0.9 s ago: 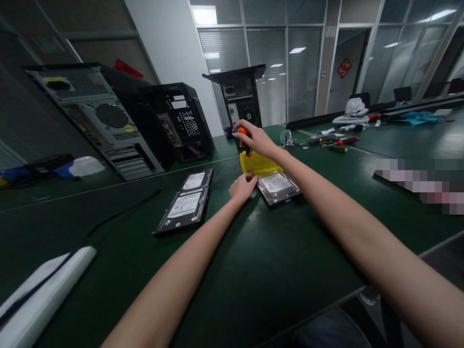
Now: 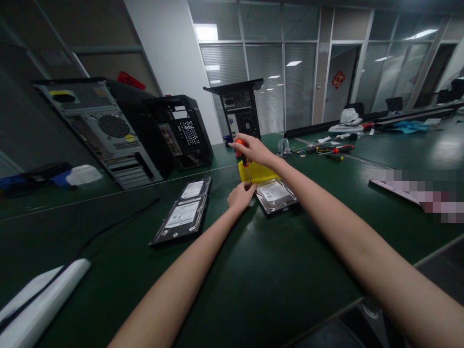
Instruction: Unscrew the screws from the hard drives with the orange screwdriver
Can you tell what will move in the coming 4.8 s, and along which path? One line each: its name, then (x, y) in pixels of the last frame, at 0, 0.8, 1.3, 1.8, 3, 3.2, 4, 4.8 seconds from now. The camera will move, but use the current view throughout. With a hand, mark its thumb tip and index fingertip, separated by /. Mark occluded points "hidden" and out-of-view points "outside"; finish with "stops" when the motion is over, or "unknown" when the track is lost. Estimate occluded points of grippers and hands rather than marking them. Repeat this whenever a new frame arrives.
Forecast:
right hand: (230, 144)/(234, 149) (233, 140)/(233, 149) (234, 144)/(232, 144) (239, 141)/(234, 143) (242, 135)/(237, 141) (239, 137)/(238, 142) (235, 140)/(243, 147) (229, 148)/(239, 152)

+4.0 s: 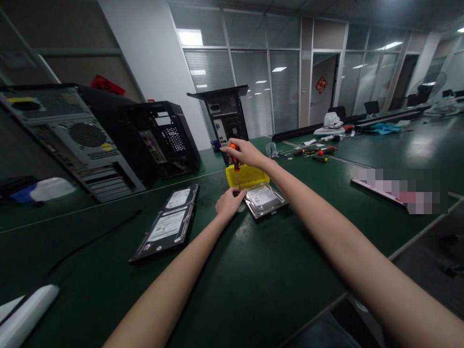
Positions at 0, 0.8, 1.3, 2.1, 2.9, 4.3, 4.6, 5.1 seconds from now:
orange and black screwdriver: (235, 159) (229, 164) (261, 154) (290, 191) (290, 199) (287, 192) stops
left hand: (246, 190)/(241, 192) (246, 191)/(240, 193) (248, 192)/(242, 194) (245, 208)/(242, 199) (246, 211)/(241, 202) (251, 208)/(246, 197) (251, 208)/(247, 197) (245, 202)/(239, 190)
right hand: (221, 148)/(230, 154) (214, 157)/(226, 159) (251, 152)/(256, 153) (292, 196)/(283, 192) (290, 208)/(281, 199) (290, 198)/(282, 194) (288, 197)/(281, 194) (287, 196)/(281, 192)

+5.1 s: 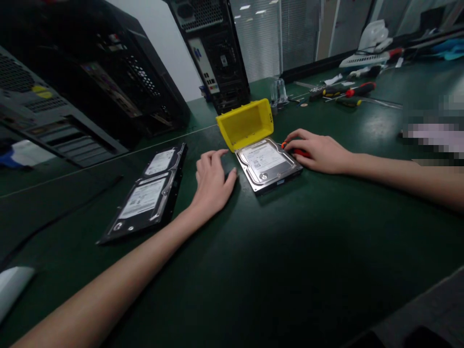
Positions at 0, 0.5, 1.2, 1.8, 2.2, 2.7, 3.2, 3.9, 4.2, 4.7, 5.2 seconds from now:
orange and black screwdriver: (294, 151) (292, 152) (292, 153) (293, 153) (293, 153) (302, 135) (329, 125) (298, 138) (291, 141) (291, 151) (294, 147)
silver hard drive: (266, 162) (266, 162) (266, 162) (266, 162) (266, 162) (266, 162) (266, 162) (271, 163) (270, 163) (269, 174) (270, 183)
left hand: (236, 169)/(228, 152) (229, 150)/(230, 145) unknown
right hand: (295, 159)/(286, 154) (296, 160)/(286, 155) (295, 162)/(285, 156) (295, 161)/(284, 155) (295, 161)/(284, 156) (302, 142)/(296, 136) (320, 107)/(320, 112) (286, 120)/(281, 132) (280, 123)/(278, 134) (272, 132)/(272, 140) (273, 130)/(272, 138)

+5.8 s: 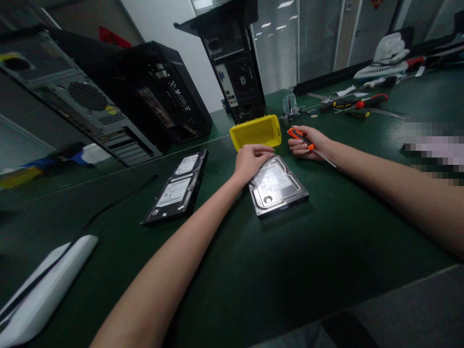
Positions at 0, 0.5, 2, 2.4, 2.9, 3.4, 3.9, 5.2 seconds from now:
orange and black screwdriver: (306, 143) (301, 142) (301, 130) (312, 130) stops
left hand: (274, 155)/(274, 152) (276, 155)/(277, 155) (279, 154)/(282, 154) (275, 153)/(279, 143) (278, 155)/(285, 146) (277, 155)/(283, 146) (278, 154)/(282, 151) (280, 156)/(283, 149)
right hand: (292, 128)/(295, 134) (294, 129)/(291, 130) (298, 115)/(286, 119) (311, 117)/(302, 119) (313, 116)/(304, 119) stops

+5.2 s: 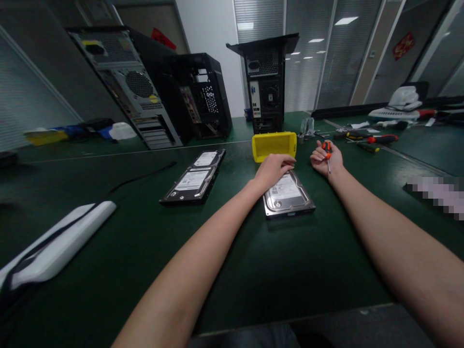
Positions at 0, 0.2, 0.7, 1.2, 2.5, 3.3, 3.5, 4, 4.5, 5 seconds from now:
left hand: (294, 168)/(297, 163) (294, 167)/(296, 165) (298, 169)/(300, 170) (301, 171)/(304, 170) (301, 172)/(303, 171) (303, 170)/(303, 170) (303, 169)/(302, 171) (303, 171)/(304, 171) (295, 157)/(295, 155) (292, 167)/(296, 164)

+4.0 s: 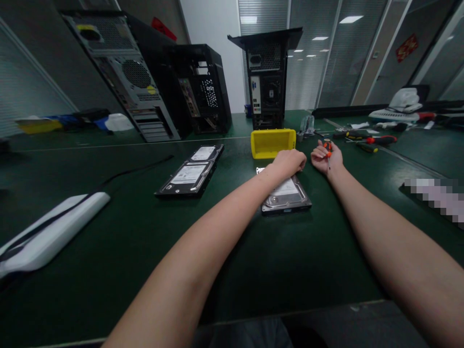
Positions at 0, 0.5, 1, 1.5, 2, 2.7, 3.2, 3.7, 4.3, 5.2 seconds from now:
left hand: (300, 169)/(301, 169) (293, 155)/(293, 153) (290, 165)/(294, 162) (290, 165)/(291, 163) (291, 163)/(290, 163) (289, 164)/(289, 164) (285, 164)/(288, 164) (289, 164)/(292, 163) (292, 165)/(294, 164) (288, 163)/(288, 162)

